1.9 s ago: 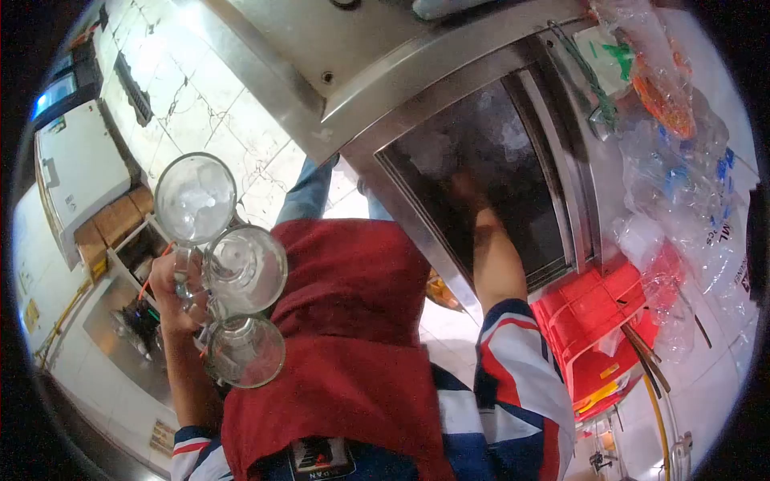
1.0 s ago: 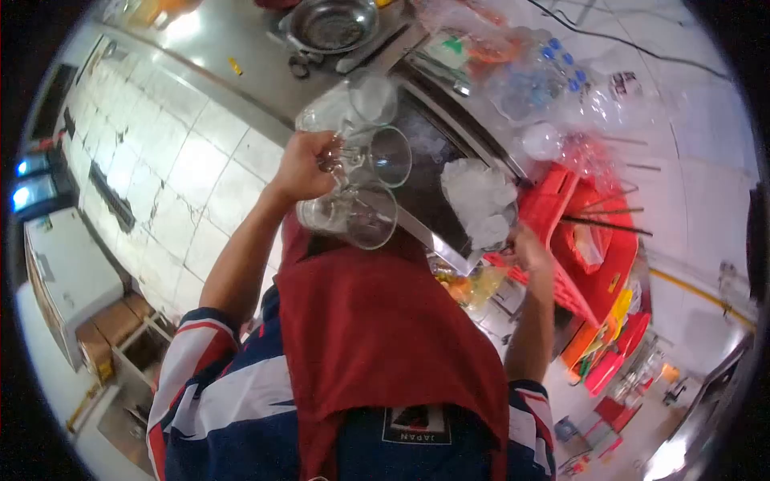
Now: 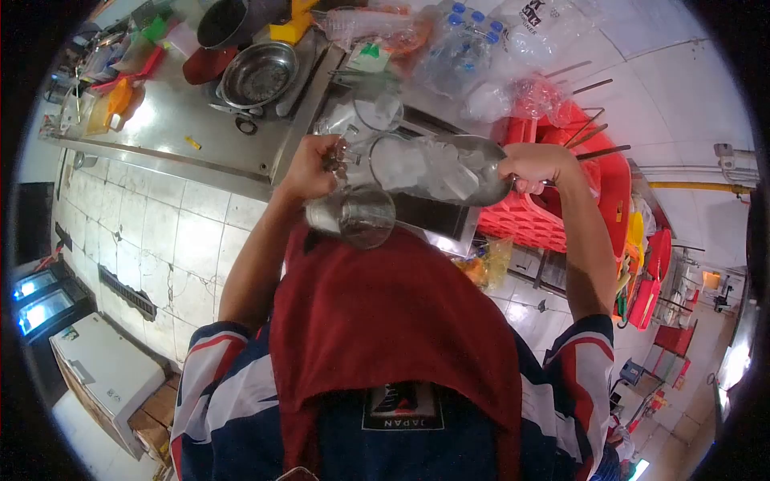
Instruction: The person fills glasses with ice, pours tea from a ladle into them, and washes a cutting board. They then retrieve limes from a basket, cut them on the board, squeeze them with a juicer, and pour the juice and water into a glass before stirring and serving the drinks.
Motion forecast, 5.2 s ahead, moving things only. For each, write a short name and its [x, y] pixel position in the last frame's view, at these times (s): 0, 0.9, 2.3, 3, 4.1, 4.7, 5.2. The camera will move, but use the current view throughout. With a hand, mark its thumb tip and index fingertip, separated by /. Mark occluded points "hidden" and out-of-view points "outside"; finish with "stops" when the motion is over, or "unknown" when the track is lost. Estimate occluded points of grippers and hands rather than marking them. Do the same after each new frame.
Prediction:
clear glass mug: [363, 111] [352, 99] [188, 139] [220, 136] [193, 155] [230, 143] [276, 99]
clear glass mug: [375, 161] [373, 142] [220, 170] [223, 167] [231, 180] [276, 164] [333, 137]
clear glass mug: [354, 215] [355, 205] [231, 225] [235, 209] [247, 236] [299, 213] [341, 209]
metal ice scoop: [451, 170] [455, 178] hidden [397, 194] [380, 162] [402, 187] [462, 191]
left hand: [339, 171]/[341, 159] [341, 154]/[339, 148] [218, 184]/[203, 181] [240, 203]/[222, 197] [220, 204]/[201, 197] [254, 191]/[249, 192] [295, 162]/[287, 163]
right hand: [502, 176]/[516, 182] [516, 165]/[531, 175] [424, 187]/[427, 193] [422, 185]/[424, 190] [399, 181]/[397, 186] [456, 186]/[466, 191] [536, 177]/[560, 192]

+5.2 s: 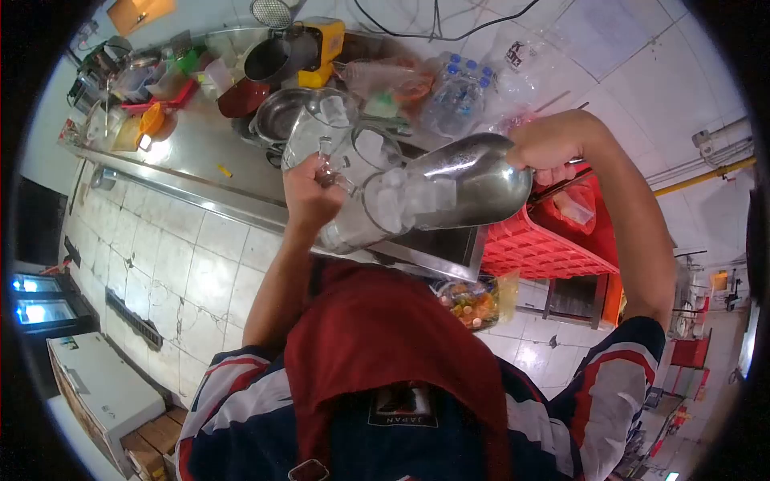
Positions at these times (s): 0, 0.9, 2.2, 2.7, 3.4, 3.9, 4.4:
clear glass mug: [322, 123] [363, 80] [235, 149] [252, 159] [255, 154] [256, 153] [258, 144]
clear glass mug: [366, 155] [386, 129] [269, 178] [267, 184] [269, 181] [269, 184] [277, 164]
clear glass mug: [371, 214] [358, 194] [266, 237] [276, 219] [275, 223] [273, 229] [278, 207]
metal ice scoop: [467, 183] [481, 113] [440, 226] [420, 218] [401, 210] [395, 232] [396, 203]
left hand: [335, 174]/[328, 174] [347, 150]/[339, 148] [239, 210]/[233, 203] [245, 217]/[247, 221] [256, 235]/[255, 238] [262, 242]/[262, 246] [274, 203]/[272, 208]
right hand: [519, 165]/[539, 173] [543, 101]/[557, 114] [455, 235]/[458, 239] [425, 250]/[427, 255] [419, 225]/[418, 229] [416, 217]/[413, 217] [410, 201]/[406, 199]

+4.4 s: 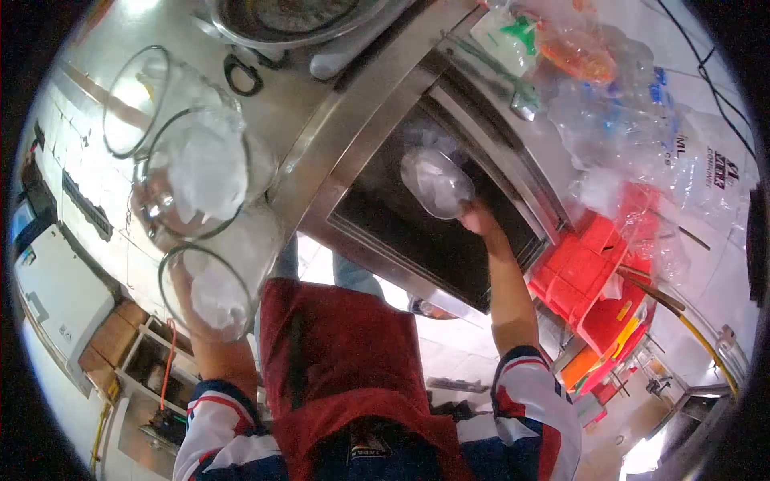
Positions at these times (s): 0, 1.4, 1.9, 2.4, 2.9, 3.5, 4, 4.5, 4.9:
clear glass mug: [156, 96] [626, 178] hidden hidden hidden hidden hidden hidden hidden
clear glass mug: [207, 171] [461, 436] hidden hidden hidden hidden hidden hidden hidden
clear glass mug: [217, 283] [315, 460] hidden hidden hidden hidden hidden hidden hidden
metal ice scoop: [437, 183] hidden [508, 279] hidden hidden hidden hidden hidden hidden
steel sliding ice bin lid: [496, 150] [496, 150] [496, 150] [503, 142] [480, 169] [464, 205] stops
left hand: [213, 233]/[213, 219] [273, 317]/[251, 301] unknown

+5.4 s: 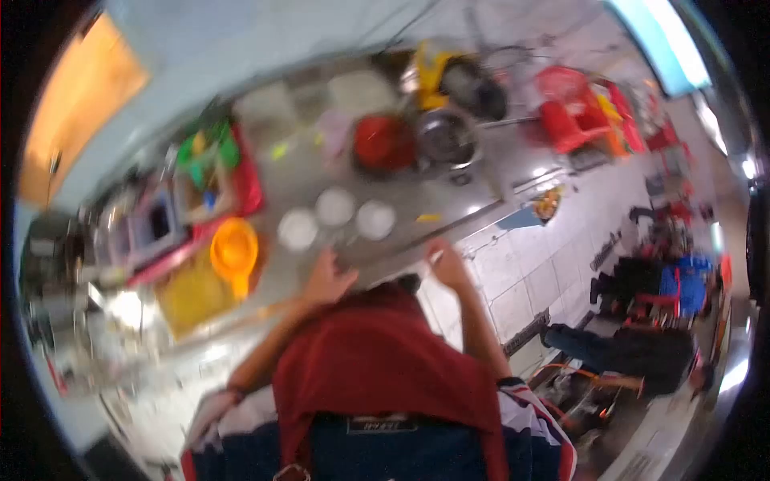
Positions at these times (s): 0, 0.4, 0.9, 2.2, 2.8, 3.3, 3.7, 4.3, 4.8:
clear glass mug: [298, 230] [298, 230] [297, 233] [197, 312] [144, 335] [130, 346] [128, 318] [122, 317] [114, 318]
clear glass mug: [336, 208] [336, 208] [332, 211] [249, 302] [170, 342] [150, 355] [148, 336] [140, 339] [131, 340]
clear glass mug: [375, 220] [375, 220] [378, 222] [385, 214] [320, 230] stops
left hand: [353, 271]/[335, 252] [354, 248]/[336, 236] [343, 252]/[332, 239] [254, 337]/[241, 341] [181, 360]/[180, 366] [165, 370]/[164, 376] [151, 351]/[142, 341] [141, 349]/[133, 350] [134, 348]/[129, 347]
right hand: [421, 258]/[427, 248] [400, 297]/[402, 280] [378, 248]/[393, 206] [378, 234]/[382, 202] [305, 306]/[312, 299] [99, 286]/[106, 274] [91, 255]/[94, 250] [89, 247]/[88, 241] [90, 264]/[88, 257]

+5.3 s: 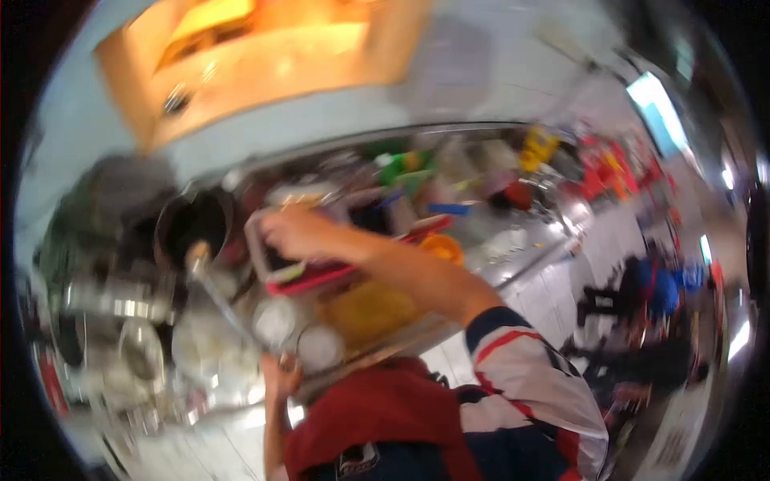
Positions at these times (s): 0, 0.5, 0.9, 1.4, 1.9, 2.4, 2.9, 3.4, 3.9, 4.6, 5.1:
clear glass mug: [278, 322] [285, 310] [292, 299] [291, 298] [282, 304] [266, 311] [244, 312] [245, 316] [245, 315] [239, 302] [228, 309]
clear glass mug: [319, 349] [327, 337] [334, 325] [333, 321] [330, 327] [311, 337] [294, 316] [294, 308] [292, 302] [287, 289] [290, 308]
small flat-handled steel ladle: [273, 232] [275, 230] [272, 223] [276, 257] [287, 318] [279, 257] [277, 215] [274, 217] [275, 232] [267, 255] [314, 317]
left hand: [294, 360]/[292, 368] [305, 355]/[296, 360] [312, 343]/[304, 347] [313, 343]/[306, 349] [308, 349]/[301, 355] [291, 350]/[288, 354] [288, 339]/[272, 340] [289, 339]/[288, 345] [290, 331]/[291, 340] [282, 319]/[285, 325] [269, 317]/[264, 318]
right hand: [271, 239]/[272, 238] [283, 191]/[285, 194] [288, 161]/[290, 162] [312, 212]/[310, 214] [364, 355]/[360, 358] [278, 244]/[279, 243] [280, 220]/[280, 214] [275, 218]/[277, 217] [284, 180]/[284, 186] [290, 218]/[292, 219] [365, 379]/[356, 372]

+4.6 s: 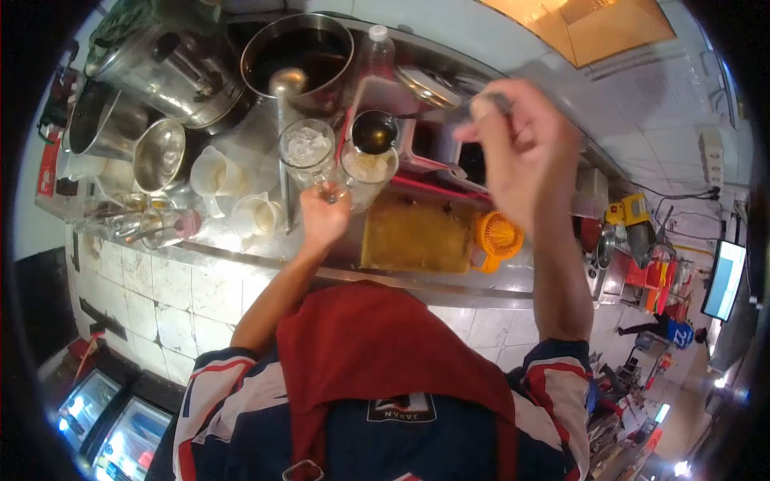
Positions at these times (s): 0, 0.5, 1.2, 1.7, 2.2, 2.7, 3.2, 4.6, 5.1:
clear glass mug: [308, 149] [292, 149] [282, 139] [293, 155] [306, 151] [314, 148] [319, 161] [300, 241] [310, 246]
clear glass mug: [368, 166] [354, 186] [338, 169] [356, 177] [366, 172] [375, 174] [377, 192] [344, 282] [354, 285]
small flat-handled steel ladle: [419, 118] [437, 220] [458, 130] [386, 121] [413, 113] [422, 157] [418, 139] hidden hidden
long steel ladle: [283, 132] [283, 132] [283, 132] [283, 132] [283, 132] [283, 132] [283, 132] [285, 126] [283, 105]
left hand: [342, 192]/[341, 200] [330, 182]/[322, 180] [314, 193]/[302, 183] [325, 203]/[320, 210] [335, 199]/[331, 210] [343, 197]/[343, 203] [346, 215]/[342, 222] [313, 293]/[300, 297] [325, 297]/[314, 302]
right hand: [480, 102]/[475, 104] [429, 317]/[434, 306] [482, 159]/[484, 158] [398, 120]/[399, 116] [485, 104]/[483, 107] [513, 185]/[510, 182] [541, 176]/[536, 166] [280, 182]/[279, 176] [290, 114]/[283, 111]

